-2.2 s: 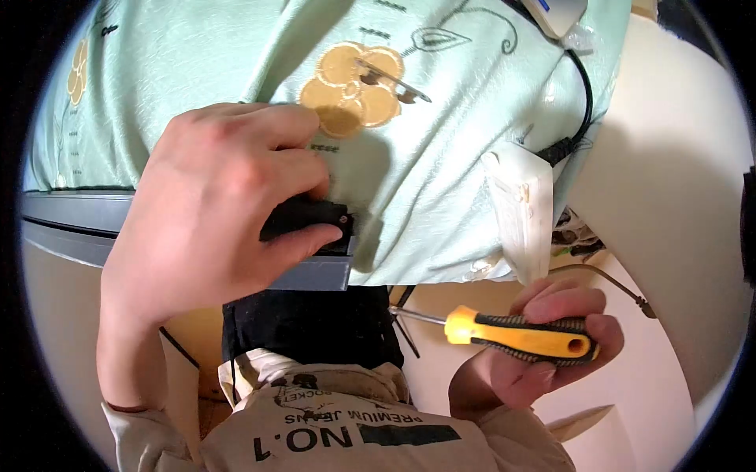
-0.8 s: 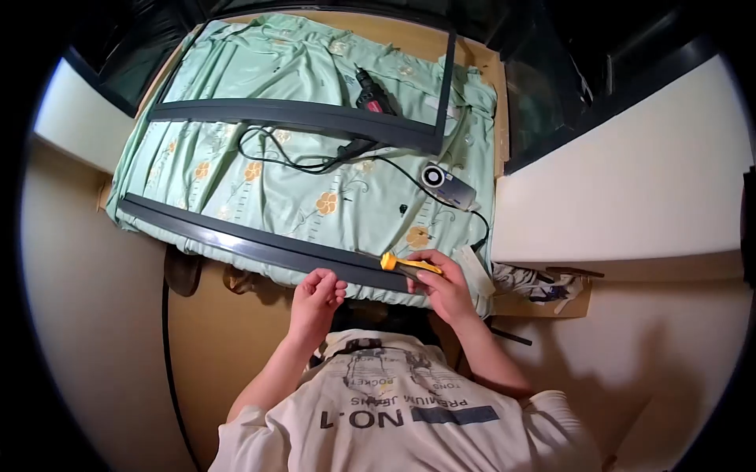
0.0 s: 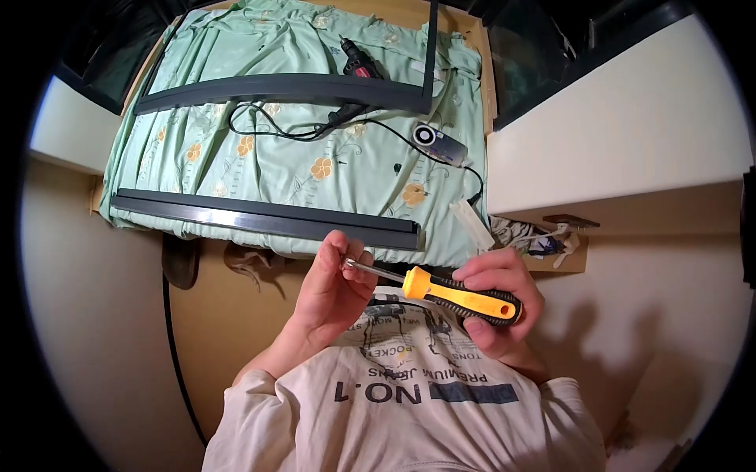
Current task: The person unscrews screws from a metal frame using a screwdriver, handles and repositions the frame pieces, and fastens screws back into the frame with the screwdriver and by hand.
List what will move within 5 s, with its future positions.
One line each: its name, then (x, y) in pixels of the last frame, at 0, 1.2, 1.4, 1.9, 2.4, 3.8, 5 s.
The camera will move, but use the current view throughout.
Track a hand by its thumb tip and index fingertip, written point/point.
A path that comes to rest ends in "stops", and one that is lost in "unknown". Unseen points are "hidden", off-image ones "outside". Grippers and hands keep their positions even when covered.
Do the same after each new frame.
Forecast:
yellow and black screwdriver: (439, 291) (450, 287) (452, 286) (446, 262) (487, 233) (441, 242) (432, 239)
small metal screw: (346, 262) (355, 252) (357, 253) (367, 240) (416, 213) (417, 228) (416, 224)
left hand: (320, 244)/(338, 252) (333, 246)/(345, 246) (337, 249)/(346, 246) (354, 237)/(360, 233) (380, 206)/(401, 200) (405, 234)/(409, 225) (405, 231)/(409, 223)
right hand: (464, 318)/(471, 279) (467, 317)/(498, 288) (470, 316)/(497, 289) (460, 292)/(491, 253) (502, 256)/(541, 223) (448, 255)/(460, 235) (435, 253)/(441, 235)

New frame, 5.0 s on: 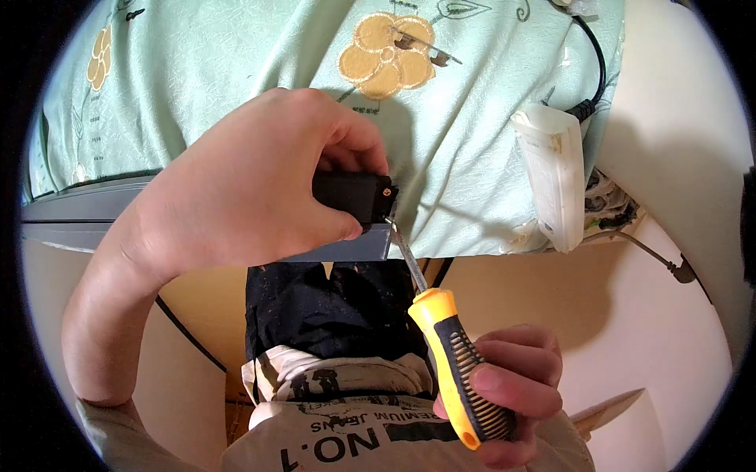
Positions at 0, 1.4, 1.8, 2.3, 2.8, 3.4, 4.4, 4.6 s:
yellow and black screwdriver: (444, 340) (425, 338) (416, 334) (530, 302) (550, 281) (561, 343) (563, 336) (569, 342)
small metal screw: (387, 219) (383, 214) (377, 224) (402, 236) (401, 254) (383, 300) (370, 265) (368, 257)
left hand: (341, 225)/(362, 178) (341, 225)/(358, 179) (343, 224)/(357, 178) (352, 235)/(369, 169) (409, 286)/(394, 232) (353, 323)/(376, 276) (321, 282)/(374, 242) (320, 265)/(375, 234)
right hand: (440, 405)/(483, 468) (414, 420)/outside (396, 409)/outside (548, 376)/(633, 321) (625, 321)/(639, 249) (570, 389)/(674, 349) (576, 391)/(684, 364) (537, 420)/(698, 370)

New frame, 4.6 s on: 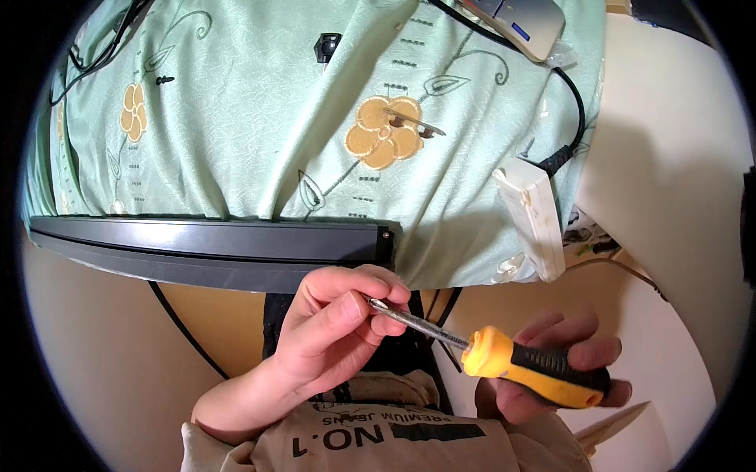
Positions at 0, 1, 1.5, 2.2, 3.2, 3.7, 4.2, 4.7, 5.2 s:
yellow and black screwdriver: (507, 359) (539, 361) (494, 346) (421, 356) (406, 343) (405, 342) (465, 307) (465, 295) (463, 271)
small metal screw: (366, 299) (405, 305) (406, 272) (386, 263) (379, 255) (377, 259) (383, 267) (382, 265) (371, 262)
left hand: (337, 303)/(370, 285) (385, 326)/(389, 284) (343, 263)/(352, 226) (349, 262)/(361, 231) (343, 260)/(356, 230) (340, 261)/(355, 233) (345, 260)/(357, 233) (345, 261)/(359, 235) (347, 275)/(373, 248)
right hand: (488, 415)/(627, 391) (543, 421)/(623, 363) (483, 402)/(571, 381) (396, 397)/(423, 410) (391, 392)/(418, 417) (395, 393)/(414, 417) (487, 366)/(533, 306) (502, 344)/(532, 283) (519, 288)/(516, 240)

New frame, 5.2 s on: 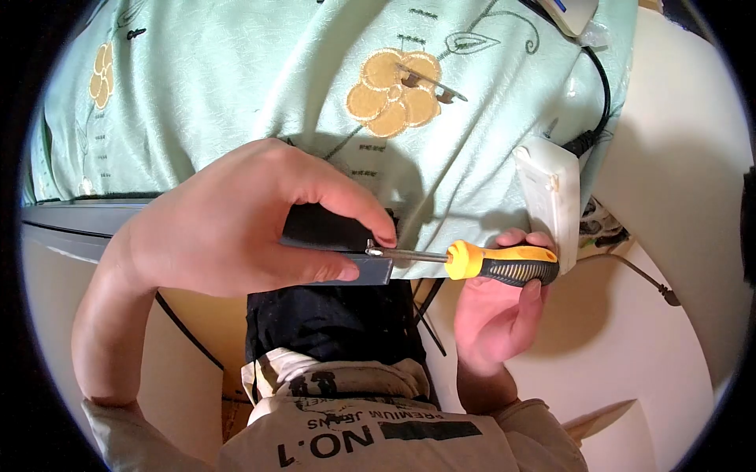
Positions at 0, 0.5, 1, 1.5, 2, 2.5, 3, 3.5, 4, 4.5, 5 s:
yellow and black screwdriver: (477, 262) (481, 266) (485, 280) (477, 300) (497, 297) (470, 337) (462, 329) (464, 322) (470, 319) (461, 329) (470, 334)
small metal screw: (370, 248) (366, 245) (362, 241) (359, 242) (360, 251) (392, 254) (385, 249) (383, 249) (383, 245) (382, 246) (377, 252)
left hand: (343, 267)/(376, 233) (356, 263)/(375, 245) (355, 258)/(374, 245) (350, 256)/(371, 244) (339, 255)/(373, 246) (325, 246)/(328, 201) (326, 248)/(324, 207) (326, 248)/(324, 204) (324, 249)/(321, 206) (323, 250)/(321, 204) (332, 257)/(343, 228)
right hand: (543, 286)/(537, 230) (545, 299)/(548, 239) (545, 347)/(566, 257) (486, 368)/(608, 295) (553, 366)/(616, 261) (463, 406)/(568, 398) (443, 380)/(544, 396) (472, 378)/(557, 359) (482, 396)/(577, 354) (436, 385)/(543, 389) (448, 400)/(567, 399)

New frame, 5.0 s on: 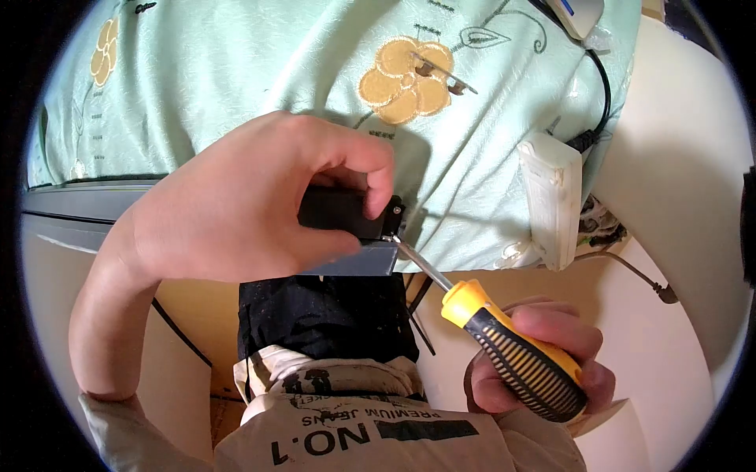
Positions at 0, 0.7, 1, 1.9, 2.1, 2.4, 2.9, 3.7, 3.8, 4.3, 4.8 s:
yellow and black screwdriver: (484, 323) (499, 296) (504, 276) (497, 283) (505, 302) (488, 328) (478, 312) (483, 295) (484, 295) (483, 296) (502, 300)
small metal screw: (389, 238) (383, 235) (383, 235) (381, 232) (381, 240) (402, 247) (394, 233) (393, 233) (395, 231) (394, 232) (391, 242)
left hand: (338, 245)/(352, 214) (362, 248)/(378, 230) (362, 247)/(383, 228) (363, 243)/(383, 227) (357, 245)/(377, 228) (338, 242)/(342, 193) (334, 232)/(335, 188) (336, 237)/(339, 197) (335, 237)/(339, 198) (339, 238)/(341, 207) (360, 255)/(376, 228)
right hand: (460, 393)/(587, 382) (527, 355)/(607, 293) (550, 336)/(591, 258) (498, 338)/(572, 269) (522, 394)/(569, 296) (472, 410)/(567, 354) (446, 363)/(551, 334) (489, 399)/(562, 307) (494, 397)/(565, 305) (495, 387)/(565, 306) (553, 357)/(575, 286)

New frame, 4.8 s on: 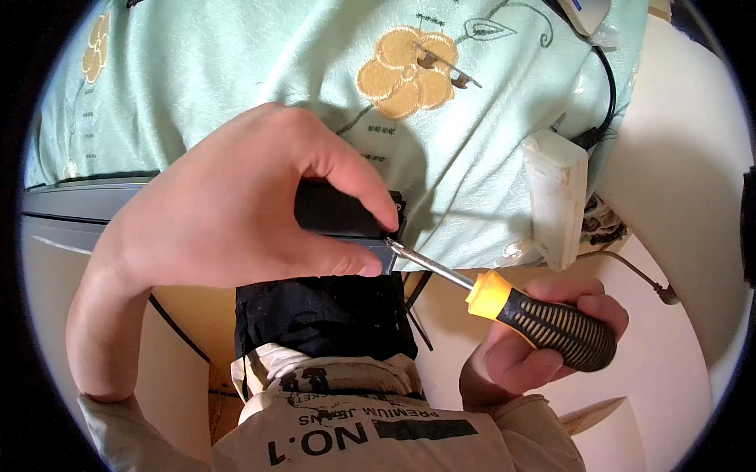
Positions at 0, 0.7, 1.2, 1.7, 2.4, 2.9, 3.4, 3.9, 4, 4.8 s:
yellow and black screwdriver: (508, 306) outside outside outside hidden hidden hidden hidden hidden hidden
small metal screw: (389, 241) hidden hidden (419, 237) (388, 241) (388, 238) (390, 242) hidden hidden hidden
left hand: (355, 255)/(372, 226) (350, 256)/(362, 251) (360, 243)/(361, 231) (336, 244)/(351, 211) (324, 235)/(333, 181) (321, 233)/(325, 184) (323, 240)/(329, 190) (322, 238)/(328, 187) stops
right hand: (557, 364)/(581, 289) outside (387, 230)/(387, 208) (423, 240)/(436, 235) (403, 250)/(411, 245) (401, 248)/(407, 238) stops

